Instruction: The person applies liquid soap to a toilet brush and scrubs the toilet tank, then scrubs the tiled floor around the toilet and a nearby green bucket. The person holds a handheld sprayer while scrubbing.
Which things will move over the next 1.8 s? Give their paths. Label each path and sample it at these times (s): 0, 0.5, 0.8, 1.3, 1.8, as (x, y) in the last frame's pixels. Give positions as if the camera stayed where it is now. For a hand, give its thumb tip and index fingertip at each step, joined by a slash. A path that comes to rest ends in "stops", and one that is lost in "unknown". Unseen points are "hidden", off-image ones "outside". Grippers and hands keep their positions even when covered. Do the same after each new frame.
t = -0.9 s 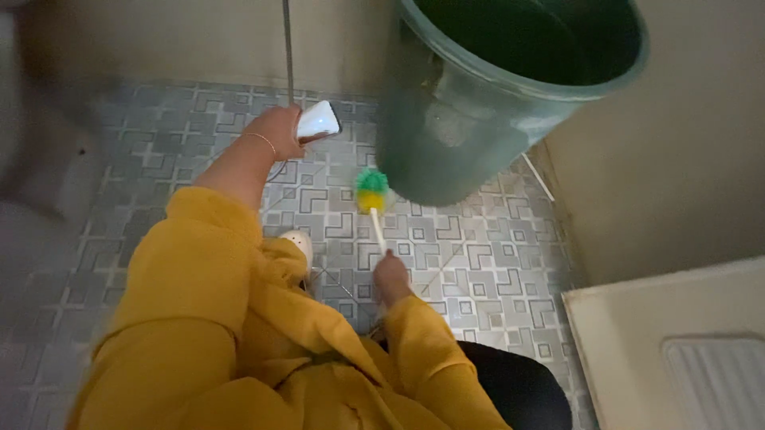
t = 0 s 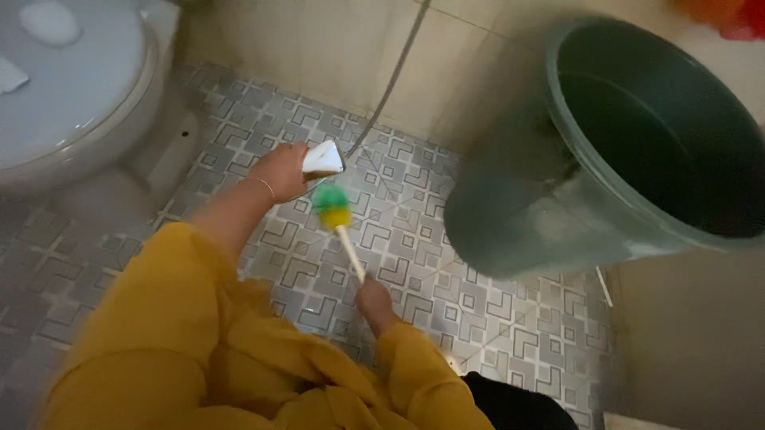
green and yellow toilet brush with white handle: (341, 229) (422, 230) (318, 235) (423, 233) (351, 238)
chrome handheld sprayer: (322, 160) (304, 148) (300, 137) (289, 169) (293, 162)
left hand: (305, 181)/(304, 163) (283, 165)/(284, 147) (281, 158)/(279, 137) (270, 188)/(270, 169) (270, 170)/(274, 156)
right hand: (364, 290)/(367, 278) (423, 287)/(435, 278) (359, 286)/(360, 272) (414, 290)/(428, 278) (378, 302)/(384, 300)

